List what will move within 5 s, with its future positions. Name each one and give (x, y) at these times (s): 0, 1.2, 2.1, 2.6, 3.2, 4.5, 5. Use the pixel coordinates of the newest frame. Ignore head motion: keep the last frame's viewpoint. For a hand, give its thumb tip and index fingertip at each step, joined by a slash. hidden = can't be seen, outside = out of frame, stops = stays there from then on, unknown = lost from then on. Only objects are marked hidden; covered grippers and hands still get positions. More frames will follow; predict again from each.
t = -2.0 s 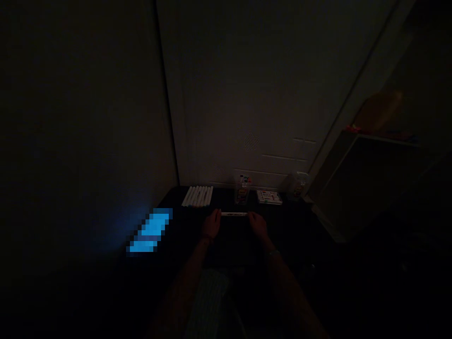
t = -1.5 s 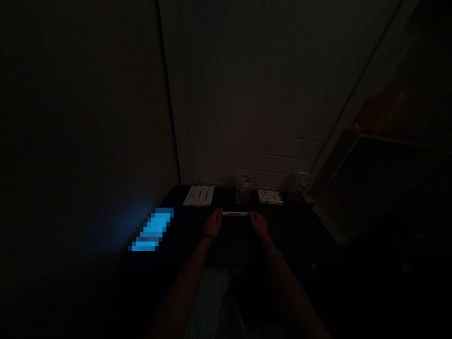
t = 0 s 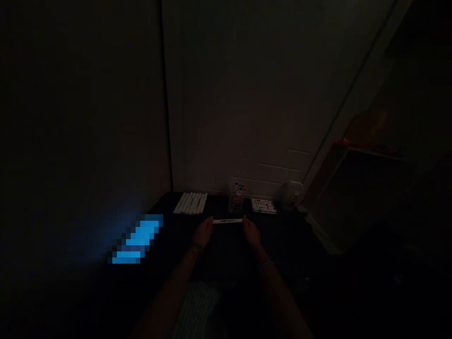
left hand: (213, 219)/(215, 227) (210, 217)/(217, 218) (212, 219)/(216, 217) (213, 219)/(216, 218) (214, 219)/(217, 220) stops
right hand: (246, 218)/(242, 222) (245, 219)/(241, 225) (247, 219)/(242, 227) (248, 219)/(243, 226) (247, 219)/(243, 223) (247, 220)/(242, 223) (239, 224)/(242, 226)

